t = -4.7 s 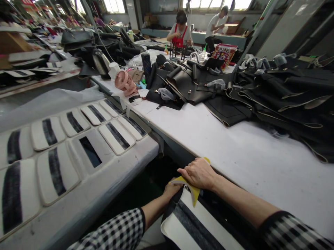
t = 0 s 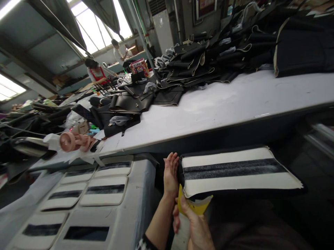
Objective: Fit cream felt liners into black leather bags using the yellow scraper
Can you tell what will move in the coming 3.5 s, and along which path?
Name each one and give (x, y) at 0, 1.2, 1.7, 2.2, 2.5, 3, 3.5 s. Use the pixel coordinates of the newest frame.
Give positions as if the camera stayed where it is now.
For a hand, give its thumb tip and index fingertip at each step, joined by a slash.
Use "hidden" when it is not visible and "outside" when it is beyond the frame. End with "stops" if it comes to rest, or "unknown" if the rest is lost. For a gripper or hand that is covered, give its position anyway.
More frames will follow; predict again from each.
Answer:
yellow scraper: (189, 217) (195, 216) (198, 212) (201, 207) (204, 213) (225, 219) hidden
cream felt liner with dark stripe: (235, 171) (238, 175) (242, 180) (243, 185) (245, 185) (240, 178) (232, 179)
black leather bag: (230, 197) (238, 207) (243, 214) (246, 222) (252, 223) (255, 211) (241, 204)
left hand: (169, 157)/(175, 152) (183, 157)/(188, 153) (184, 156)/(188, 152) (184, 154)/(189, 152) (194, 158)/(192, 151) (177, 153)/(178, 146) (208, 171)/(194, 153)
right hand: (181, 196)/(176, 206) (184, 194)/(180, 217) (187, 191)/(184, 219) (190, 189)/(186, 212) (194, 195)/(191, 219) (218, 210)/(208, 223) unknown

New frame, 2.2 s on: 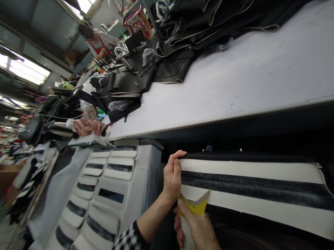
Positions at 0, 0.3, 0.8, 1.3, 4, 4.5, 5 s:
yellow scraper: (191, 217) (193, 224) (214, 244) hidden (284, 84) stops
cream felt liner with dark stripe: (253, 189) (257, 189) (251, 182) (241, 177) (259, 157) stops
black leather bag: (245, 225) (253, 227) (261, 219) (246, 203) (279, 168) stops
left hand: (177, 159)/(185, 154) (189, 165)/(189, 155) (165, 162)/(170, 149) (205, 181)/(190, 158) unknown
right hand: (180, 199)/(175, 215) (184, 206)/(178, 226) (203, 246)/(193, 240) unknown

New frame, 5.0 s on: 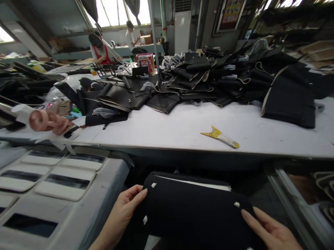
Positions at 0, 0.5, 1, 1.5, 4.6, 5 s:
black studded base panel: (196, 212) (192, 202) (189, 198) (187, 200) (185, 202) (186, 204)
left hand: (147, 191)/(150, 195) (149, 182)/(149, 173) (148, 183)/(150, 173) (149, 182)/(149, 173) (147, 197)/(142, 186) (147, 201)/(154, 192)
right hand: (243, 211)/(230, 200) (232, 195)/(232, 184) unknown

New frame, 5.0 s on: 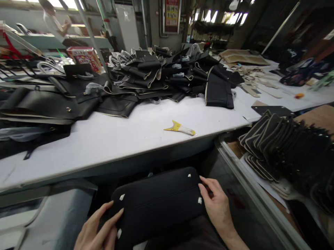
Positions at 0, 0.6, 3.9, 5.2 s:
left hand: (114, 225)/(122, 210) (149, 209)/(151, 190) unknown
right hand: (203, 185)/(201, 177) (160, 211)/(161, 185) unknown

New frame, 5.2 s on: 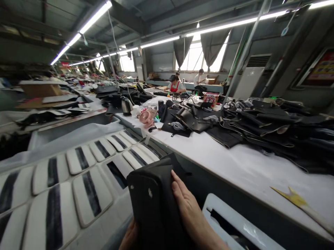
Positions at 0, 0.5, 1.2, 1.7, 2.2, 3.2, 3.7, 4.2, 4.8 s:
black leather bag: (170, 194) (155, 234) (183, 237) (192, 239) (198, 229) (195, 231) (177, 239) (159, 194) (165, 226)
black studded base panel: (146, 212) (155, 220) (183, 227) (191, 231) (198, 222) (195, 227) (175, 243) (160, 230) (165, 222)
left hand: (141, 214)/(148, 204) (140, 213)/(141, 195) (167, 206)/(172, 204) (175, 202)/(173, 219) (191, 191)/(188, 187) (181, 192)/(179, 201) (192, 239)/(199, 230) (120, 218)/(113, 216) (152, 210)/(152, 211)
right hand: (175, 184)/(173, 173) (170, 197)/(173, 183) (195, 206)/(193, 197) (205, 209)/(199, 204) (215, 216)/(210, 209) (213, 205)/(212, 217) (188, 228)/(184, 239) (214, 220)/(206, 210) (181, 199)/(177, 202)

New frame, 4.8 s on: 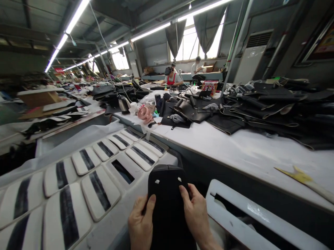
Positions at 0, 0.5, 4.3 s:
left hand: (155, 199)/(155, 199) (156, 183)/(156, 183) (208, 172)/(206, 171)
right hand: (182, 186)/(180, 189) (187, 186)/(184, 196) unknown

